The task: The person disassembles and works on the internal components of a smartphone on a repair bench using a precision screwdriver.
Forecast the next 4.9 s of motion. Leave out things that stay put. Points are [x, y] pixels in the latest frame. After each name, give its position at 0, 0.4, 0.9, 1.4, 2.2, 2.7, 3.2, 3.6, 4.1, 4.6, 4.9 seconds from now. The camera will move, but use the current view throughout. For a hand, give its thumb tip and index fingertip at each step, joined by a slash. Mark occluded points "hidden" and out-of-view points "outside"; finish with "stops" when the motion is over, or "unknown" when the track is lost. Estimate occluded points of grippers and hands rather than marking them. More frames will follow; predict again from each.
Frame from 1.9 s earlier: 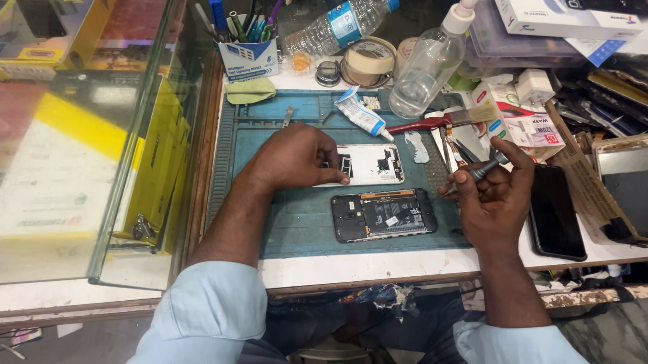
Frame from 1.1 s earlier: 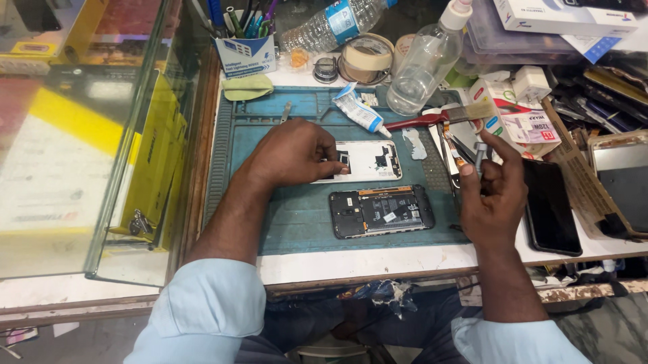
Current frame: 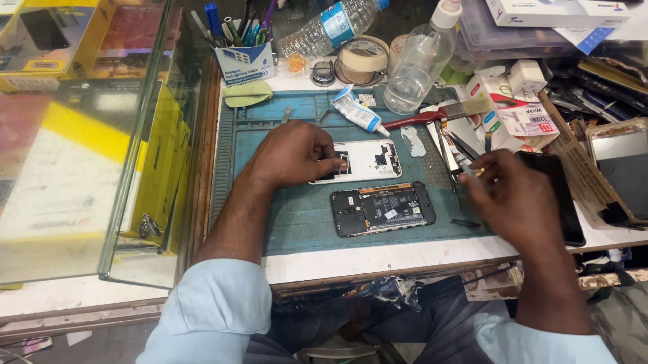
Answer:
grey precision screwdriver: [469, 170] [484, 189] [493, 194] [499, 200] hidden hidden hidden [525, 191] stops
thin metal pry tool: [446, 158] [446, 158] [446, 158] [446, 158] [446, 158] [459, 161] [502, 174] [527, 227] [553, 232] [552, 248] [569, 257]
opened smartphone with exposed battery: [383, 208] [383, 208] [383, 208] [383, 208] [383, 208] [383, 208] [384, 208] [390, 215] stops
left hand: [341, 170]/[326, 164] [340, 171]/[326, 165] [340, 171]/[324, 165] [339, 170]/[323, 165] [340, 171]/[325, 165] [360, 193]/[349, 174] [368, 200]/[360, 177] [428, 227]/[434, 183] [426, 221]/[430, 185] [426, 225]/[423, 185] [430, 221]/[427, 184]
right hand: [464, 180]/[483, 166] [482, 202]/[494, 185] [488, 207]/[506, 197] [504, 218]/[515, 199] [458, 185]/[469, 178] [476, 189]/[474, 191] [462, 207]/[469, 176] [458, 231]/[463, 217] [459, 232]/[464, 220] [452, 231]/[460, 227] [467, 227]/[476, 224]

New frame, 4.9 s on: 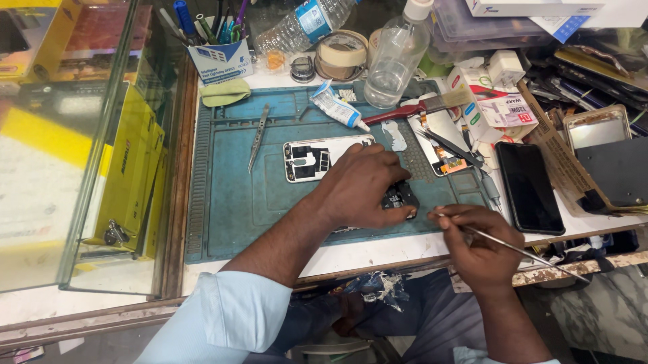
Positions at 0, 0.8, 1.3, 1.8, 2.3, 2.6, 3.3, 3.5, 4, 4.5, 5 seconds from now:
thin metal pry tool: [509, 248] [474, 240] [490, 236] [475, 234] [475, 233] [466, 230] [460, 228] stops
narrow black speaker cover: [408, 197] [422, 188] [432, 184] [430, 180] [427, 181] [425, 185] [424, 187] [423, 187] [423, 187] [416, 192] [422, 190]
left hand: [408, 217]/[405, 179] [409, 177]/[404, 169] [381, 176]/[386, 170] [373, 181]/[385, 175] [368, 182]/[382, 179] [371, 185]/[383, 180] [370, 190]/[392, 185] [370, 192]/[392, 185] [376, 199]/[396, 194] [374, 202]/[398, 194] [371, 189]/[393, 181]
right hand: [446, 221]/[454, 218] [433, 199]/[436, 186] [450, 190]/[460, 184] [442, 193]/[452, 190] [440, 193]/[451, 189] [435, 196]/[443, 192] [431, 196]/[440, 192] [431, 196]/[440, 191] [434, 196]/[441, 190] [432, 203]/[438, 194] [437, 204]/[441, 195]

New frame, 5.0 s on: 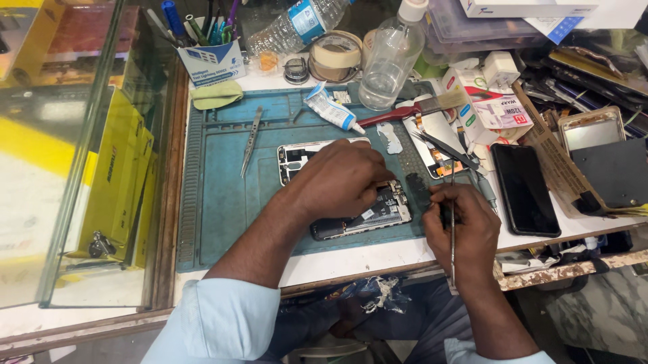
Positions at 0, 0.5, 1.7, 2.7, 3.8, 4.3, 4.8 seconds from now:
thin metal pry tool: [453, 231] [454, 236] [404, 276] [405, 258] [375, 289] [390, 254] [407, 242]
wide black motherboard cover: [327, 227] [327, 227] [327, 227] [327, 227] [327, 227] [321, 215] [338, 190]
left hand: [367, 191]/[389, 182] [338, 212]/[334, 184] [314, 241]/[308, 187] [306, 236]/[310, 184] [309, 239]/[313, 189] [310, 230]/[308, 186] [307, 232]/[307, 175]
right hand: [433, 205]/[437, 196] [434, 202]/[436, 194] [360, 254]/[362, 242] [357, 246]/[358, 239] [341, 261]/[338, 253] [355, 224]/[352, 203] [358, 194]/[362, 184]

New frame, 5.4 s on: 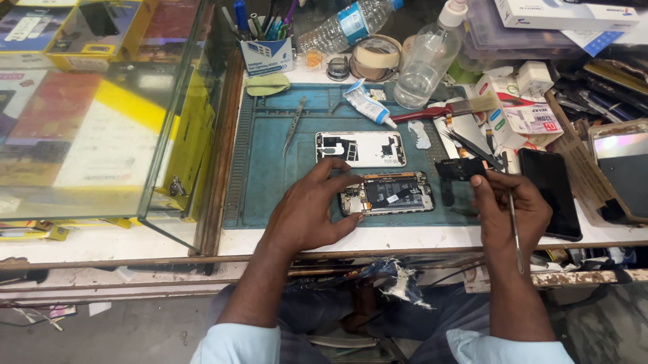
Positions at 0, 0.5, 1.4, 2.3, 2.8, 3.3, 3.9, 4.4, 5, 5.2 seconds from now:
thin metal pry tool: [513, 218] [516, 215] [509, 186] [463, 146] [444, 151] [457, 178] stops
opened smartphone with exposed battery: [386, 194] [385, 193] [384, 193] [385, 194] [385, 193] [382, 198] [383, 193] [364, 185] stops
wide black motherboard cover: [460, 169] [464, 169] [464, 185] [431, 159] stops
left hand: [355, 220]/[357, 179] [358, 218]/[358, 184] [357, 216]/[356, 178] [358, 217]/[357, 179] [356, 221]/[354, 173] [352, 224]/[353, 174] [352, 226]/[348, 147] [334, 183]/[321, 132] [332, 188]/[332, 141] [332, 194]/[331, 142]
right hand: [476, 180]/[486, 173] [480, 179]/[491, 174] [473, 168]/[474, 160] [471, 144]/[473, 144] [451, 176]/[474, 182] [392, 200]/[395, 193] [388, 222]/[386, 163] [363, 210]/[374, 161] [355, 188]/[365, 179] [347, 185]/[355, 176]

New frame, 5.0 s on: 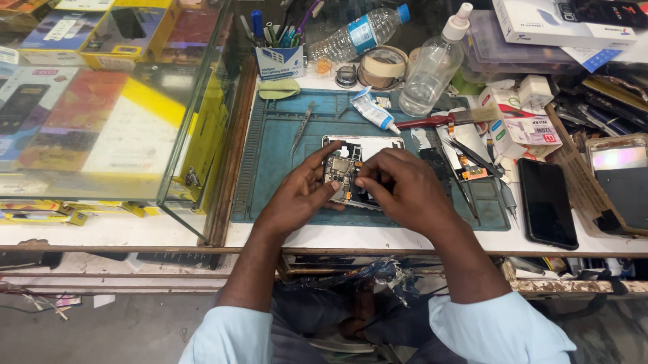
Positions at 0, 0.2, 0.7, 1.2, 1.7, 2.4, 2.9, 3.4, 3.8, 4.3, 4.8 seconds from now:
right hand: [360, 186]/[370, 177] [353, 182]/[360, 174] [355, 182]/[356, 175] [353, 180]/[357, 176] [352, 180]/[355, 173] [366, 185]/[364, 169] [427, 166]/[425, 158] [370, 197]/[377, 188] [345, 201]/[353, 195] [350, 200]/[350, 193] [345, 202]/[350, 193]

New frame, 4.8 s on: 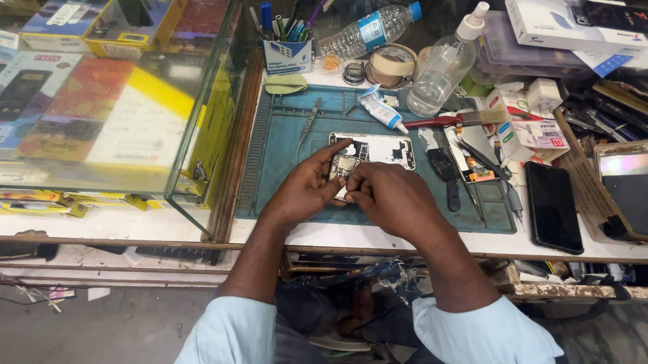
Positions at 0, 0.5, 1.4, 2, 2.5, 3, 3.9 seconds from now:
right hand: [353, 199]/[358, 190] [351, 199]/[357, 191] [352, 198]/[358, 191] [358, 196]/[358, 187] [364, 211]/[369, 194] [373, 202]/[380, 184] [413, 189]/[417, 162]

